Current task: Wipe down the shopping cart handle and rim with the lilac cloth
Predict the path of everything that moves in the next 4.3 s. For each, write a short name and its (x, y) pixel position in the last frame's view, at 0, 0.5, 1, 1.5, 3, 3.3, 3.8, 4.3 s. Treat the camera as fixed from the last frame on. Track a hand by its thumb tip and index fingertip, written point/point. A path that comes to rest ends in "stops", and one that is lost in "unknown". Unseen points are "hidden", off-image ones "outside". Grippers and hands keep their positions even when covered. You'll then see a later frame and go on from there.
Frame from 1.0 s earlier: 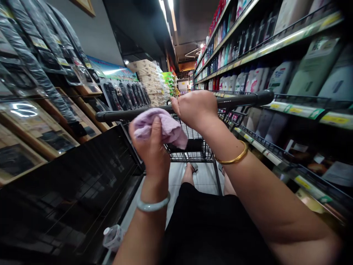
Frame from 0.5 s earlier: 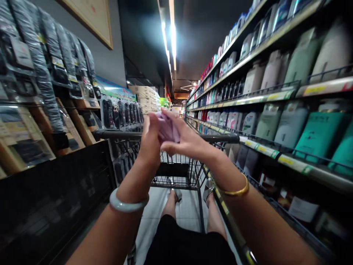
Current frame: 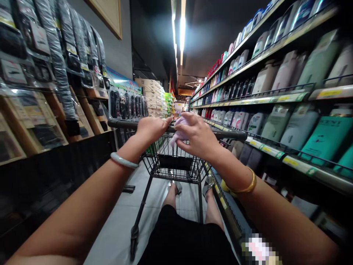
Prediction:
lilac cloth: (180, 128) (196, 132) (200, 130) (206, 128) (212, 137) (224, 133) (234, 133) (226, 138)
black wire shopping cart: (175, 158) (173, 157) (173, 156) (173, 159) (175, 160) (175, 161) (169, 162) (164, 164)
left hand: (171, 114)/(163, 126) (168, 118)/(162, 128) (167, 119)/(161, 129) (165, 118)/(160, 129) (166, 118)/(159, 128) (164, 117)/(160, 122) (163, 117)/(158, 122) (160, 118)/(156, 122)
right hand: (177, 139)/(175, 130) (189, 132)/(190, 116) (191, 130)/(192, 124) (202, 123)/(206, 119) (213, 135)/(215, 124) (222, 135)/(224, 123) (225, 145)/(227, 137) (213, 154)/(214, 146)

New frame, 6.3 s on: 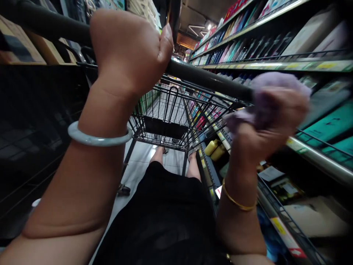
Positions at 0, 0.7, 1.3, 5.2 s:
lilac cloth: (270, 94) (237, 86) (196, 77) (185, 75)
black wire shopping cart: (167, 119) (172, 118) (178, 113) (174, 99)
left hand: (176, 26)/(157, 41) (175, 27)/(149, 46) (181, 43)/(162, 66) (175, 73)/(171, 67)
right hand: (246, 120)/(259, 93) (242, 75)/(228, 67) (199, 61)/(196, 60) (184, 79)/(182, 68)

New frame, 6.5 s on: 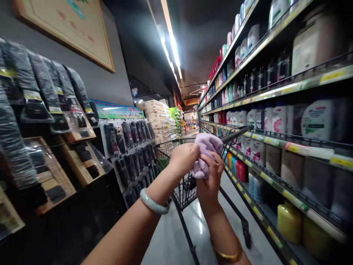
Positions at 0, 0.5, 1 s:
lilac cloth: (205, 152) (259, 163) (246, 177)
black wire shopping cart: (186, 175) (193, 168) (198, 173)
left hand: (194, 145)/(196, 157) (243, 148)/(235, 161) (234, 150)/(226, 158)
right hand: (198, 171)/(197, 157) (254, 166)/(256, 159) (244, 167)/(240, 163)

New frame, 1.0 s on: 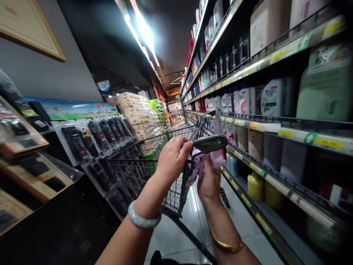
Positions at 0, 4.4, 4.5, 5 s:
lilac cloth: (208, 162) (193, 167) (202, 158) (204, 158)
left hand: (192, 139)/(190, 147) (183, 168)/(180, 156) stops
right hand: (206, 153)/(205, 149) (192, 160)/(191, 160) (195, 158)/(197, 154) (197, 156)/(201, 152)

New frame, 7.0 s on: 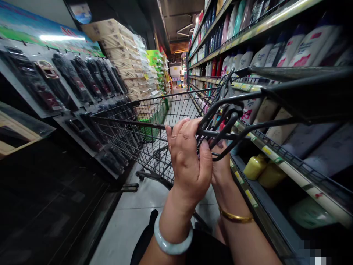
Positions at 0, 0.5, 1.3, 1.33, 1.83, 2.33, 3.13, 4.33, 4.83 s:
lilac cloth: (208, 141) (207, 141) (224, 138) (224, 138) (215, 136) (214, 135) (213, 135) (223, 133) (222, 138)

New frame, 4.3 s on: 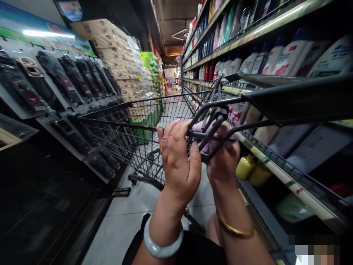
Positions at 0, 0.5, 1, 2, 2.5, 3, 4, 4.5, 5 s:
lilac cloth: (212, 135) (210, 140) (235, 139) (251, 141) (263, 142) (272, 136) (226, 128) (215, 132) (215, 132)
black wire shopping cart: (151, 143) (151, 144) (150, 143) (143, 145) (141, 147) (146, 145) (142, 148) (154, 148) (162, 145)
left hand: (194, 146)/(192, 123) (194, 146)/(193, 123) (195, 146)/(194, 123) (204, 149)/(199, 119) (216, 153)/(208, 118) (175, 134)/(171, 121) (203, 144)/(202, 120) (184, 136)/(182, 123) (189, 139)/(192, 122)
right hand: (211, 131)/(214, 127) (214, 130)/(213, 128) (235, 130)/(235, 127) unknown

